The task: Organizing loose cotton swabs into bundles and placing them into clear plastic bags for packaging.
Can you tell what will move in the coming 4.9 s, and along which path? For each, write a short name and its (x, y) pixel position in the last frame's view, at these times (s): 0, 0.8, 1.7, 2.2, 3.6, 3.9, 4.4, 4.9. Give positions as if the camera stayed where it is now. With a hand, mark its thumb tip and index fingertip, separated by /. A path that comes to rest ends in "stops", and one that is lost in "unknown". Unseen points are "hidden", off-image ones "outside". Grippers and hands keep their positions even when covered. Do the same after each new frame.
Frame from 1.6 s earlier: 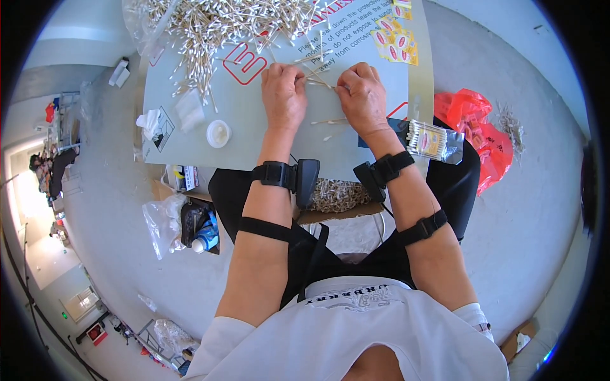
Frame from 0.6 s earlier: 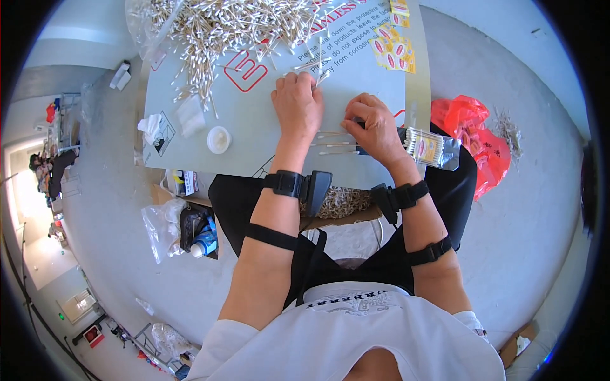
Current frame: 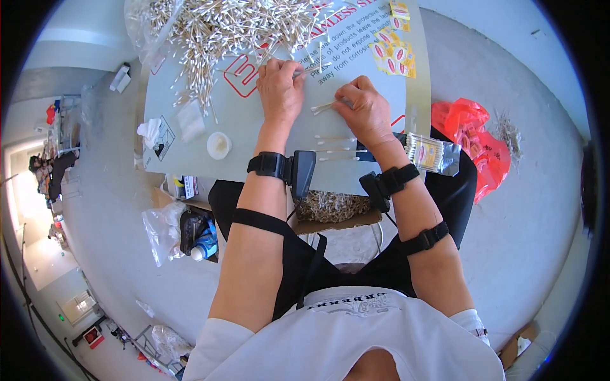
bunch of cotton swabs: (336, 149) (336, 149) (336, 149) (336, 149) (349, 134) (350, 135) (357, 140) (354, 133)
left hand: (300, 79)/(299, 67) (325, 103)/(326, 98) (336, 110)/(336, 106) (308, 44)/(309, 39) (359, 140)/(338, 101) (358, 139)/(336, 100) (335, 114)/(325, 91) (366, 172)/(355, 130)
right hand: (339, 102)/(339, 97) (344, 61)/(345, 61) (333, 31)/(337, 33) (346, 63)/(350, 62) (380, 130)/(374, 117) (384, 129)/(378, 116) (375, 117)/(372, 99) (404, 130)/(396, 111)

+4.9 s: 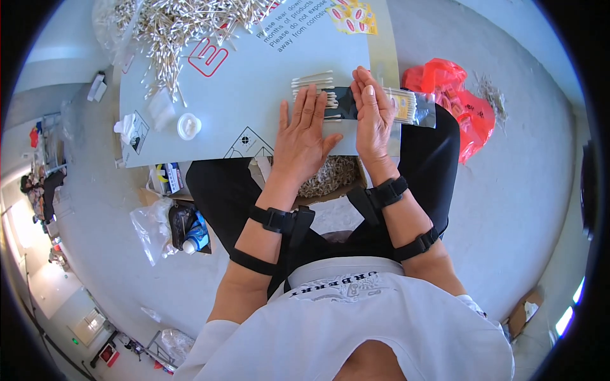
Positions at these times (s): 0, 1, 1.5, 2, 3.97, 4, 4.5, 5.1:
bunch of cotton swabs: (315, 91) (322, 98) (319, 98) (316, 95) (325, 97) (325, 97) (328, 99) (336, 99)
left hand: (338, 134)/(321, 93) (314, 103)/(316, 99) (308, 106)/(306, 104) (302, 118)/(298, 121) (305, 103)/(287, 68) (312, 111)/(290, 71) (330, 103)/(308, 66) (336, 100)/(318, 65)
right hand: (370, 85)/(360, 69) (339, 108)/(343, 105) (342, 106)/(345, 103) (347, 105)/(349, 103) (348, 102)/(352, 76) (346, 111)/(350, 81) (349, 101)/(356, 75) (349, 100)/(350, 74)

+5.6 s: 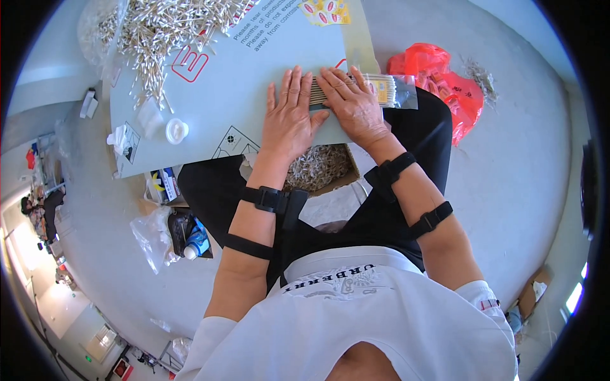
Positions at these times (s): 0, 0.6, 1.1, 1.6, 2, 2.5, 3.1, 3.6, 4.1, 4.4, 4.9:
crumpled white tissue: (117, 139) (117, 139) (117, 139) (117, 139) (117, 139) (117, 139) (117, 131) (227, 68) (232, 54) (248, 16) (264, 56)
clear swab bag with yellow label: (391, 91) (372, 91) (369, 92) (378, 92) (389, 90) stops
bunch of cotton swabs: (319, 91) (347, 90) (351, 91) (368, 93) hidden hidden hidden hidden hidden hidden hidden
right hand: (328, 102)/(319, 78) (369, 92)/(376, 68) (396, 70)/(381, 73) (399, 77)/(386, 85) (362, 88)/(361, 79) (318, 102)/(315, 98) (326, 99)/(322, 96) (318, 100)/(315, 97) (312, 105)/(311, 99) stops

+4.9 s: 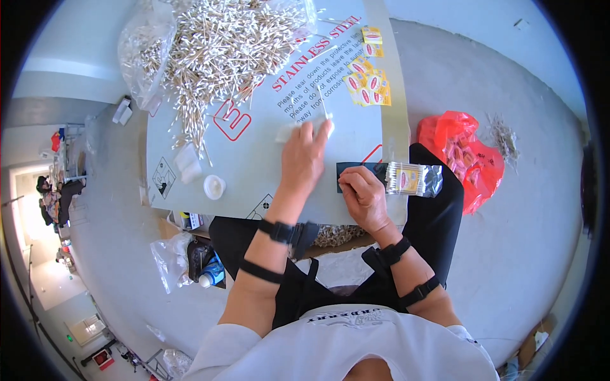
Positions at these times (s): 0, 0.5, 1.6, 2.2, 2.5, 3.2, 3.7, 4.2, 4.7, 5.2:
crumpled white tissue: (305, 130) (303, 126) (323, 133) (387, 117) (320, 148) (398, 129) (339, 219) (324, 182) (350, 235) (159, 175)
left hand: (316, 145)/(327, 124) (320, 143)/(331, 122) (326, 142)/(331, 132) (387, 118)/(388, 118) (326, 157)/(330, 151) (395, 126)/(397, 124) (346, 225)/(347, 223) (327, 191)/(329, 182) (351, 228)/(351, 225) (165, 181)/(160, 174)
right hand: (345, 185)/(346, 181) (326, 106)/(342, 102) (359, 78)/(357, 82) (424, 163)/(422, 158) (376, 112)/(383, 74) (423, 96)/(439, 79) (425, 184)/(431, 172) (429, 187)/(429, 182) (429, 185)/(427, 180) (372, 188)/(369, 187)

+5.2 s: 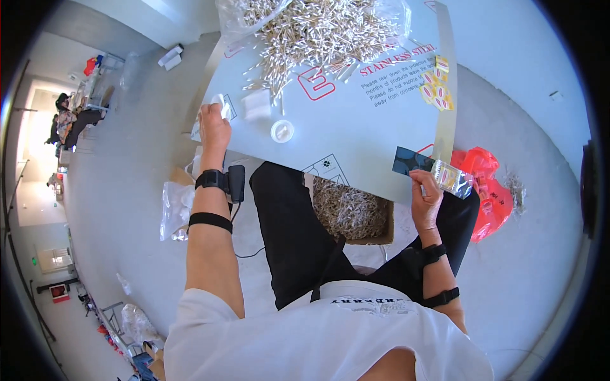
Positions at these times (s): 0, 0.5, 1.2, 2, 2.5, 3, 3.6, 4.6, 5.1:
bunch of cotton swabs: hidden hidden hidden hidden hidden (355, 128) (363, 144) (381, 153) (378, 155)
left hand: (221, 117)/(220, 107) (260, 84)/(258, 81) (316, 32)/(314, 12) (347, 112)/(358, 88) (335, 136)/(339, 112) (345, 133)/(346, 120) (353, 150)/(355, 144) (381, 159)/(375, 146) (347, 126)/(346, 112)
right hand: (416, 180)/(415, 177) (403, 162)/(403, 160) (400, 164)/(400, 162) (399, 163)/(400, 159) (362, 128)/(377, 115) (373, 126)/(374, 122) (387, 138)/(389, 133) (389, 153)/(390, 148) (376, 128)/(382, 118)

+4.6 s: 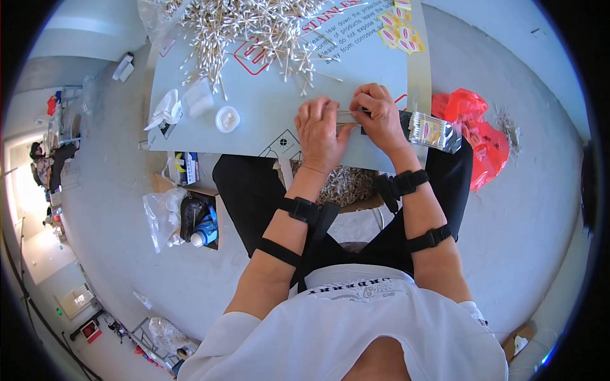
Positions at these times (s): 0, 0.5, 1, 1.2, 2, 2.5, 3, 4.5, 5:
left hand: (347, 122)/(336, 109) (301, 93)/(296, 78) (271, 62)/(275, 47) (284, 82)/(276, 78) (303, 102)/(301, 92) (300, 96)/(299, 90) (297, 100)/(297, 94) (329, 102)/(327, 87) (291, 70)/(278, 71)
right hand: (357, 113)/(357, 108) (335, 89)/(340, 75) (334, 72)/(334, 67) (341, 71)/(343, 66) (345, 82)/(334, 76) (331, 65)/(323, 61) (338, 61)/(334, 54) (344, 85)/(344, 80) (325, 78)/(333, 74)

